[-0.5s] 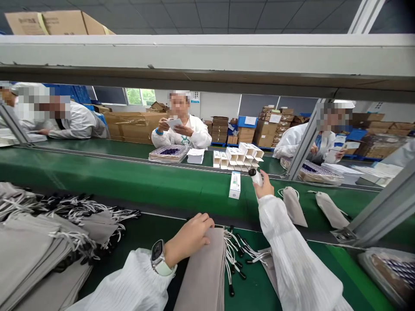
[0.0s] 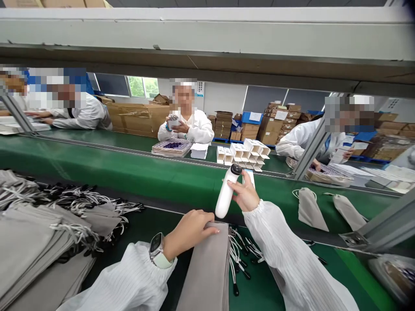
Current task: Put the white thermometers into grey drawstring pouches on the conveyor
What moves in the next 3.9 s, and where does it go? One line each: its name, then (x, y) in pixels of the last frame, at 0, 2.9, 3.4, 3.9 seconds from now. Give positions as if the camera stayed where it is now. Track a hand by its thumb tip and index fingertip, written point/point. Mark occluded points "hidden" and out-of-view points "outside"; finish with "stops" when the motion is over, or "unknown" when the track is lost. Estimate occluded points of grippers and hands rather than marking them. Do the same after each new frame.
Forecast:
thick stack of grey pouches: hidden outside (144, 293) (180, 300)
left hand: (219, 230)/(211, 230) outside/(0, 269) outside/(146, 233) (165, 240)/(162, 217)
right hand: (229, 181)/(238, 169) (5, 292)/(41, 268) unknown

